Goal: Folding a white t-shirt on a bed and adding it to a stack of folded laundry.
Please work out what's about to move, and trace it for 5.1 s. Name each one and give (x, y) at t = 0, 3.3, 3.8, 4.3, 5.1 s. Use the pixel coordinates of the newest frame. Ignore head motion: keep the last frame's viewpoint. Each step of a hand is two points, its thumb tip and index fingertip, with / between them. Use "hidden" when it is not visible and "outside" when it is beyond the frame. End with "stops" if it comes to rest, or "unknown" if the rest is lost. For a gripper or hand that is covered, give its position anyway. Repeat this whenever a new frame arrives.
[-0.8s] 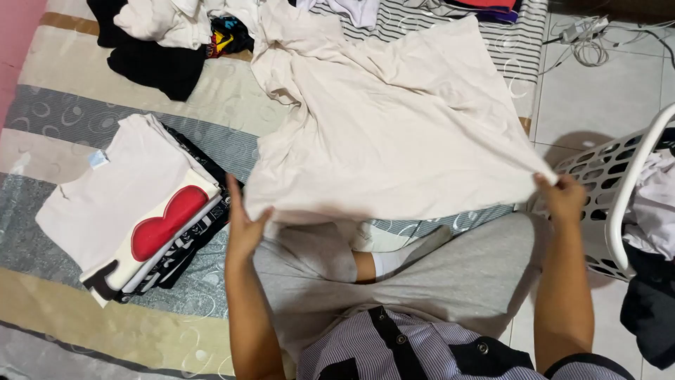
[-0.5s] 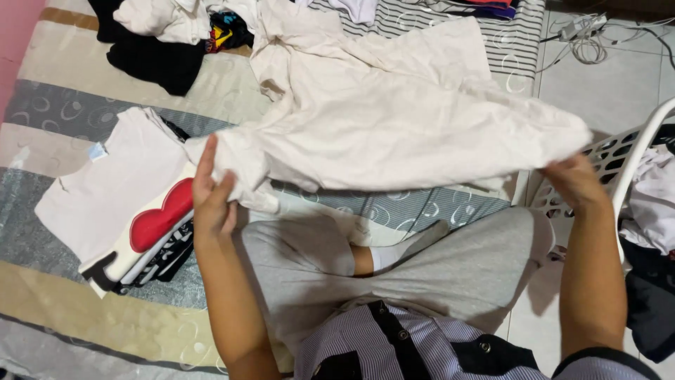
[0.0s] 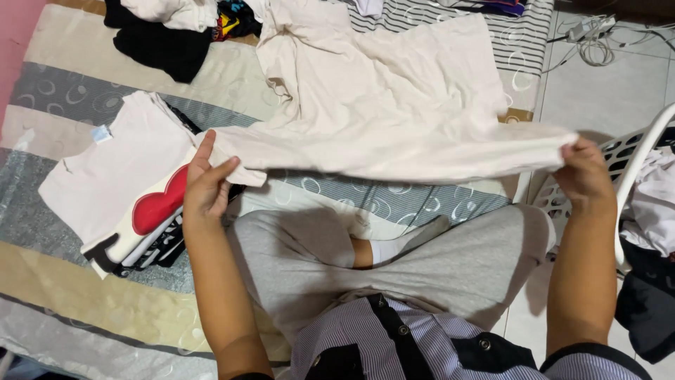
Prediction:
white t-shirt with blue letters: (385, 103) outside (399, 97) (406, 97) (403, 101)
left hand: (240, 162)/(213, 132) (204, 61)/(192, 24) (279, 200)/(287, 189) (273, 213)/(295, 206) (296, 203)/(293, 171)

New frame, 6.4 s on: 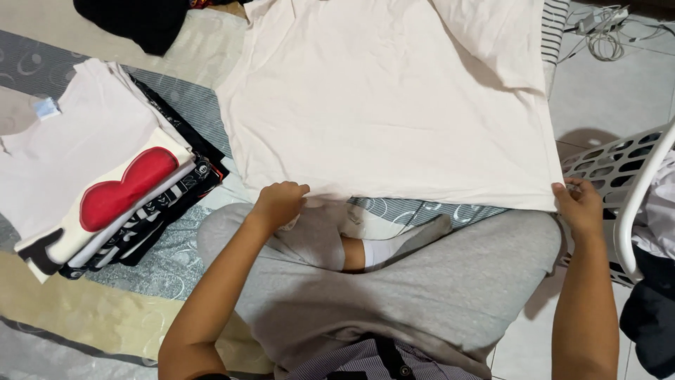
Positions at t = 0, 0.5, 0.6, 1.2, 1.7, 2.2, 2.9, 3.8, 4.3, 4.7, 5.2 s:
white t-shirt with blue letters: (392, 97) (393, 99) (393, 95) (401, 100) (395, 90) (391, 90) (395, 81) (398, 94) (400, 112) (404, 108) (412, 66)
left hand: (303, 200)/(298, 197) (312, 166)/(308, 155) (305, 139)/(301, 117) (299, 116)/(289, 94) (301, 107)/(289, 87) (302, 110)/(290, 89) (301, 111)/(290, 89) (313, 185)/(308, 161) (288, 234)/(302, 225) (297, 219)/(308, 212) (302, 59)/(289, 64)
right hand: (556, 183)/(561, 181) (559, 160)/(563, 156) (533, 130)/(536, 120) outside outside outside (496, 85)/(508, 58) (538, 191)/(547, 197) (560, 209)/(576, 196) (573, 202)/(577, 184) (584, 114)/(575, 110)

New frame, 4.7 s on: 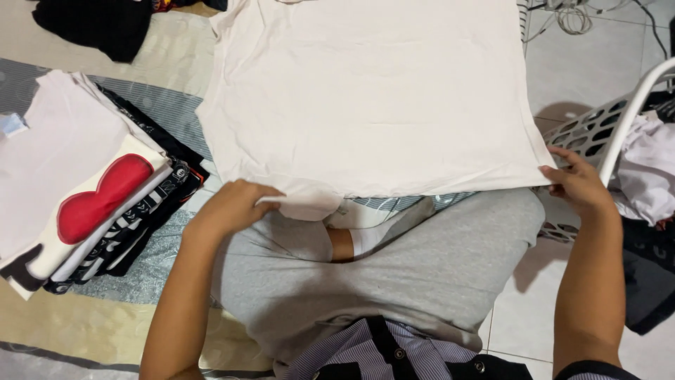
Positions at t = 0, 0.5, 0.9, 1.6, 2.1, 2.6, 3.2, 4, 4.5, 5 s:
white t-shirt with blue letters: (371, 90) (376, 48) (377, 50) (382, 67) (382, 90) (377, 89) (374, 85) (379, 82) (384, 85) (385, 86)
left hand: (274, 207)/(286, 200) (265, 49)/(253, 55) (226, 81)/(196, 64) (211, 124)/(204, 115) (236, 139)/(220, 117) (277, 83)/(262, 77) (273, 73)/(270, 70) (248, 111)/(237, 115) (233, 108)/(228, 114) (235, 105)/(228, 112)
right hand: (542, 168)/(545, 150) (546, 82)/(538, 80) (537, 89)/(550, 81) (540, 118)/(544, 122) (542, 128)/(558, 115) (330, 119)/(324, 106) (342, 80)/(345, 75) (452, 101)/(456, 93) (365, 140)/(367, 112) (444, 111)/(453, 93)

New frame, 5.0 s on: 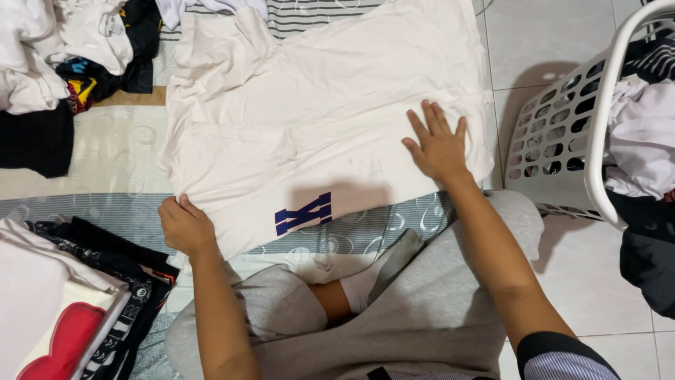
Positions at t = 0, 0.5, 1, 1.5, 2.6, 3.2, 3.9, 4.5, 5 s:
white t-shirt with blue letters: (332, 129) (328, 124) (329, 127) (332, 126) (318, 141) (315, 122) (304, 134) (314, 139) (319, 127)
left hand: (180, 194)/(177, 202) (181, 194)/(176, 203) (176, 196)/(174, 204) (180, 203)/(168, 204) (187, 218)/(169, 206) (209, 144)/(194, 143) (181, 163)/(180, 155) (201, 213)/(199, 197) (246, 188)/(215, 169)
right hand: (402, 138)/(408, 113) (513, 98)/(502, 93) (493, 89)/(490, 97) (491, 99)/(494, 107) (494, 131)/(491, 130) (280, 141)/(297, 135) (284, 139)/(285, 134) (314, 178)/(301, 177) (256, 197)/(259, 163)

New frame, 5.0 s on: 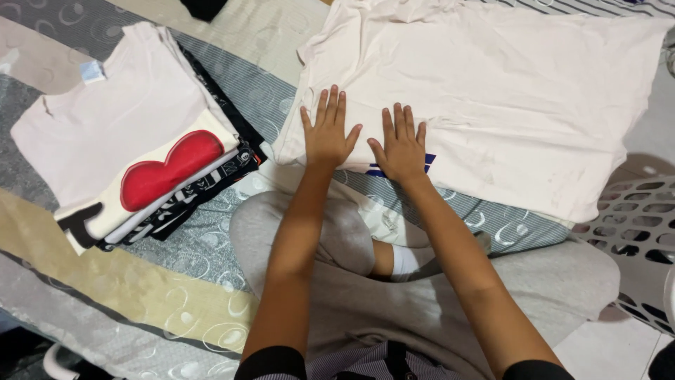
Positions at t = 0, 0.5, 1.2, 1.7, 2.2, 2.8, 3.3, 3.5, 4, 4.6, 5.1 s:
white t-shirt with blue letters: (469, 103) (463, 102) (466, 96) (468, 102) (465, 105) (457, 119) (461, 130) (464, 136) (454, 120) (454, 142) (451, 147)
left hand: (361, 125)/(343, 93) (322, 103)/(321, 85) (356, 106)/(342, 76) (373, 135)/(368, 108) (305, 140)/(291, 120) (301, 136)/(277, 111) outside outside outside (323, 94)/(315, 89) (335, 121)/(323, 115)
right hand: (368, 138)/(384, 109) (430, 124)/(426, 116) (462, 142)/(480, 123) (526, 151)/(548, 134) (595, 175)/(587, 188) (638, 198)/(638, 206) (664, 60)/(657, 58) (619, 64)/(624, 51) (656, 70)/(649, 64) (639, 152)/(636, 141) (621, 157)/(621, 146)

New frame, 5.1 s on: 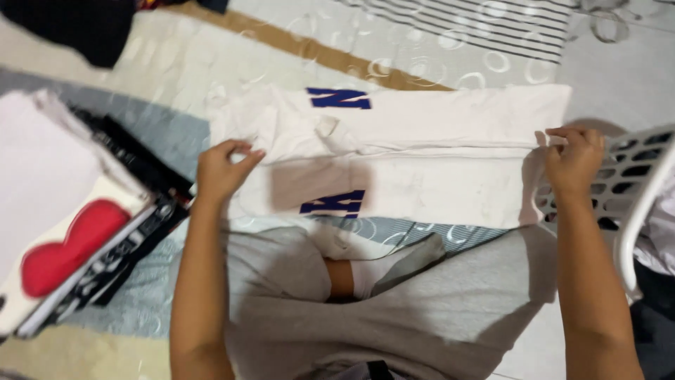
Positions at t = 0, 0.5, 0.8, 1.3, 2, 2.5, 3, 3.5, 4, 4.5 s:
left hand: (261, 153)/(250, 147) (262, 150)/(258, 158) (227, 114)/(229, 122) (250, 117)/(243, 86) (227, 102)/(211, 95) (269, 161)/(270, 159) (270, 128)/(262, 117) (288, 140)/(296, 119) (335, 161)/(326, 136) (373, 153)/(381, 157)
right hand: (552, 139)/(550, 128) (343, 151)/(354, 139) (352, 157)/(358, 148) (354, 152)/(362, 146) (353, 174)/(350, 154) (360, 166)/(356, 161) (360, 128)/(366, 113) (332, 142)/(336, 115) (462, 154)/(455, 134) (531, 146)/(523, 140)

